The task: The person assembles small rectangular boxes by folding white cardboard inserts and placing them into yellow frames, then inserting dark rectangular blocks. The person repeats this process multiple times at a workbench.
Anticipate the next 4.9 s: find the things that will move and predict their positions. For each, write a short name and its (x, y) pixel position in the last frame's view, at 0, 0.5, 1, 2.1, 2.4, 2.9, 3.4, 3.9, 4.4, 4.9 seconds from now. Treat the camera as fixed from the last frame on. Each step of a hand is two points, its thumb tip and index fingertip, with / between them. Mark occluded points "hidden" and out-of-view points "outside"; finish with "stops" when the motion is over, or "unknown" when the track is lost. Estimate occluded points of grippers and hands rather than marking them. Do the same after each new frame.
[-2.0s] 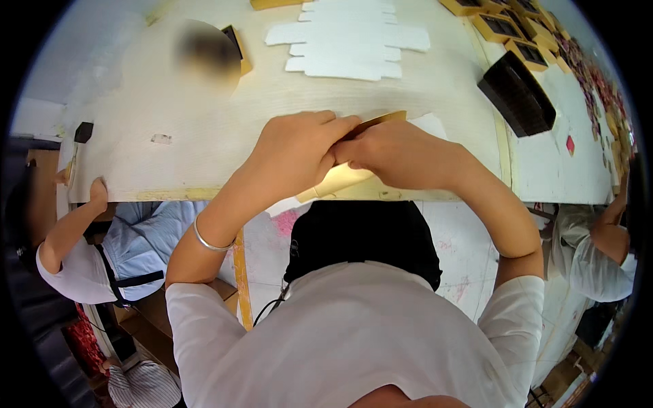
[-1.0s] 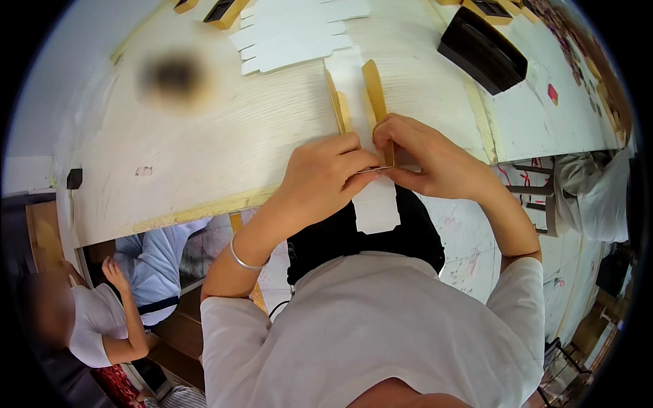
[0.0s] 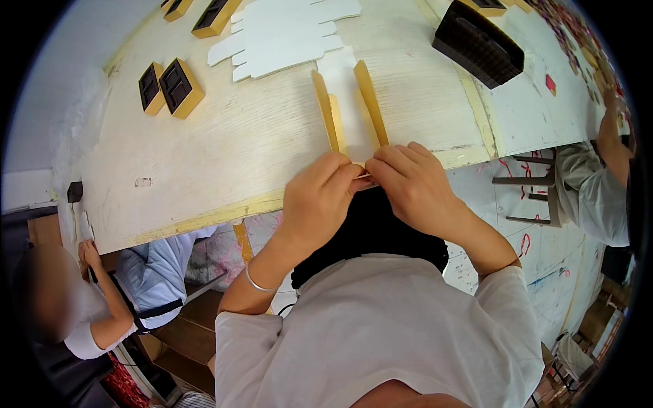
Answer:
gold and white folding cardboard box: (350, 117) (355, 117) (347, 135) (351, 128) (350, 126) (346, 128) (313, 165) (338, 137) (342, 142) (347, 169)
dark brown plastic insert tray: (482, 40) (482, 40) (482, 40) (482, 40) (482, 40) (482, 40) (482, 40) (492, 51) (414, 84) (373, 150)
left hand: (366, 180)/(357, 171) (337, 171)/(333, 137) (349, 193)/(340, 168) (360, 162)/(342, 130) (371, 182)/(356, 175) (370, 189)/(351, 184) (318, 209)/(294, 132) (318, 177)/(298, 118) (321, 183)/(299, 111) (341, 195)/(332, 136)
right hand: (377, 185)/(367, 165) (383, 173)/(380, 159) (380, 175)/(377, 161) (386, 154)/(385, 133) (384, 168)/(373, 154) (376, 179)/(371, 176) (386, 167)/(357, 142) (502, 53)/(501, 51) (451, 62)/(451, 60) (379, 134)/(379, 85)

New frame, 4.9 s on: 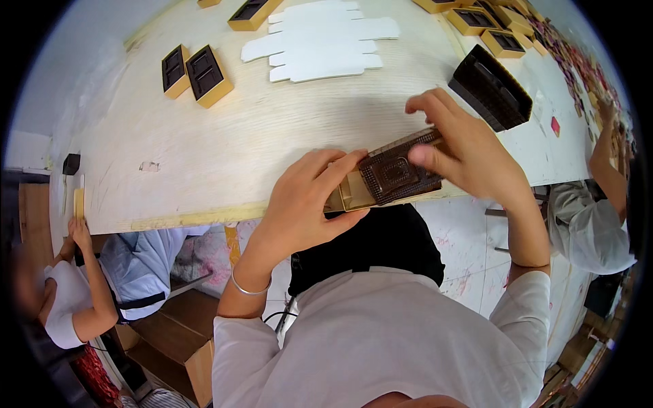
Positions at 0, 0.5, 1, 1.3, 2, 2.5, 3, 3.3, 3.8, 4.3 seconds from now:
dark brown plastic insert tray: (400, 170) (380, 180) (377, 185) (376, 184) (369, 179) hidden hidden hidden hidden hidden
gold and white folding cardboard box: (320, 39) (320, 39) (320, 39) (320, 39) (320, 39) (320, 39) (318, 45) (350, 57) (365, 144) (363, 142)
left hand: (359, 210)/(359, 152) (357, 210)/(360, 149) (380, 221)/(382, 148) (387, 227)/(381, 144) (363, 274)/(363, 164) unknown
right hand: (407, 156)/(411, 111) (407, 218)/(395, 172) (413, 214)/(397, 175) (395, 226)/(387, 181) (394, 219)/(378, 179) (370, 91)/(359, 47) (335, 78)/(338, 70) (350, 101)/(361, 95) (375, 217)/(376, 197) (378, 188)/(373, 176)

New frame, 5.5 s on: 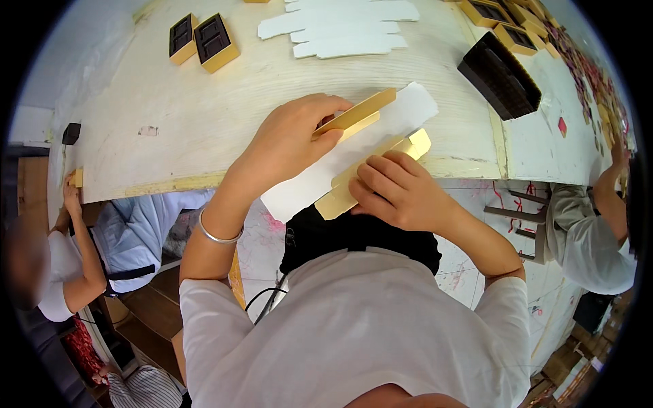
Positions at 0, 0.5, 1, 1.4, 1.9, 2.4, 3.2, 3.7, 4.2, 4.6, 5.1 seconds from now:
gold and white folding cardboard box: (352, 155) (345, 145) (378, 154) (378, 147) (381, 128) (382, 126) (385, 142) (372, 145) (378, 128) (367, 126) (364, 122)
left hand: (335, 133)/(343, 112) (317, 131)/(345, 99) (351, 219)/(369, 169) (379, 193)/(367, 182) (389, 192)/(372, 156) (379, 187)/(364, 172) (340, 187)/(341, 179) (351, 209)/(359, 176) (375, 185)/(370, 180) (377, 187)/(374, 162) (375, 184)/(361, 170)
right hand: (360, 198)/(360, 181) (351, 182)/(354, 175) (388, 197)/(397, 188) (396, 206)/(389, 178) (388, 185)/(394, 177) (385, 209)/(384, 170) (413, 160)/(415, 149) (423, 185)/(410, 162) (394, 186)/(393, 172) (396, 193)/(393, 173) (381, 184)/(379, 171)

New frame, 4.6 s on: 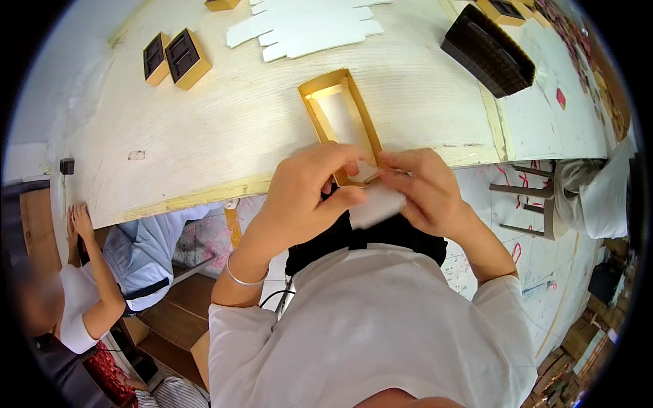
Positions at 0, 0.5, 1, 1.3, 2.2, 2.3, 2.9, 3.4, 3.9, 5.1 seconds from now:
gold and white folding cardboard box: (343, 128) (342, 123) (334, 164) (348, 147) (381, 149) (382, 147) (365, 156) (363, 155) (364, 151) hidden
dark brown plastic insert tray: (492, 46) (492, 46) (492, 46) (489, 47) (395, 146) (390, 143) (367, 152) (364, 152) (366, 148) hidden
gold and white folding cardboard box: (311, 22) (311, 22) (311, 22) (311, 22) (311, 22) (311, 22) (311, 22) (311, 22) (311, 22) (307, 37)
left hand: (366, 187)/(360, 161) (365, 184)/(348, 171) (341, 204)/(347, 130) (339, 186)/(339, 112) (367, 180)/(361, 105) (366, 182)/(362, 109) (359, 188)/(365, 111) (363, 186)/(375, 117) (369, 190)/(371, 127) (285, 71)/(284, 66)
right hand: (388, 190)/(381, 171) (372, 182)/(368, 170) (390, 200)/(377, 193) (500, 82)/(500, 55) (409, 106)/(427, 115) (400, 110)/(415, 97) (424, 171)/(399, 146) (419, 178)/(394, 137) (399, 184)/(381, 148) (423, 128)/(417, 89)

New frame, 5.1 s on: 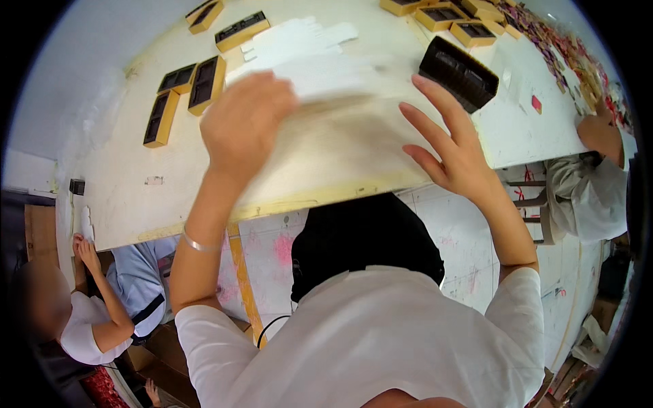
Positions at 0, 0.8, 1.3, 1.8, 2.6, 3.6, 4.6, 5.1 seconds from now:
gold and white folding cardboard box: (311, 78) (345, 184) (354, 180) (360, 149) (337, 184) (323, 172) (357, 161) (349, 141)
left hand: (294, 106)/(294, 102) (341, 222)/(336, 211) (345, 184)/(332, 175) (341, 191)/(334, 179) (319, 166)/(322, 145) (292, 171)/(320, 129) (372, 204)/(362, 196) (366, 186)/(353, 168)
right hand: (408, 149)/(400, 116) (375, 223)/(363, 210) (372, 240)/(356, 215) (383, 191)/(379, 179) (405, 219)/(382, 201) (349, 186)/(346, 185) (397, 208)/(377, 192) (374, 197)/(370, 176)

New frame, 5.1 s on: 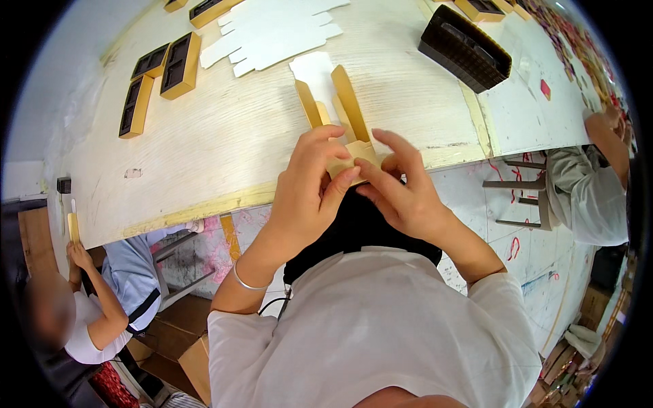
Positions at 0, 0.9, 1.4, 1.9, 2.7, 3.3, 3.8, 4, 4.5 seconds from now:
gold and white folding cardboard box: (336, 122) (330, 138) (328, 130) (321, 133) (320, 123) (332, 124) (354, 148) stops
dark brown plastic insert tray: (468, 44) (468, 44) (468, 44) (468, 44) (468, 44) (508, 21) (358, 142) (353, 143) (351, 144)
left hand: (357, 174)/(342, 154) (330, 200)/(335, 169) (347, 184)/(341, 173) (337, 191)/(339, 157) (347, 207)/(326, 172) (305, 155)/(309, 97) (330, 179)/(322, 116) (325, 183)/(316, 112) (347, 180)/(359, 108)
right hand: (366, 185)/(362, 164) (388, 180)/(371, 151) (364, 176)/(360, 165) (364, 189)/(358, 167) (412, 114)/(406, 83) (506, 59)/(505, 48) (377, 109)/(379, 99) (412, 151)/(379, 114) (408, 161)/(384, 138)

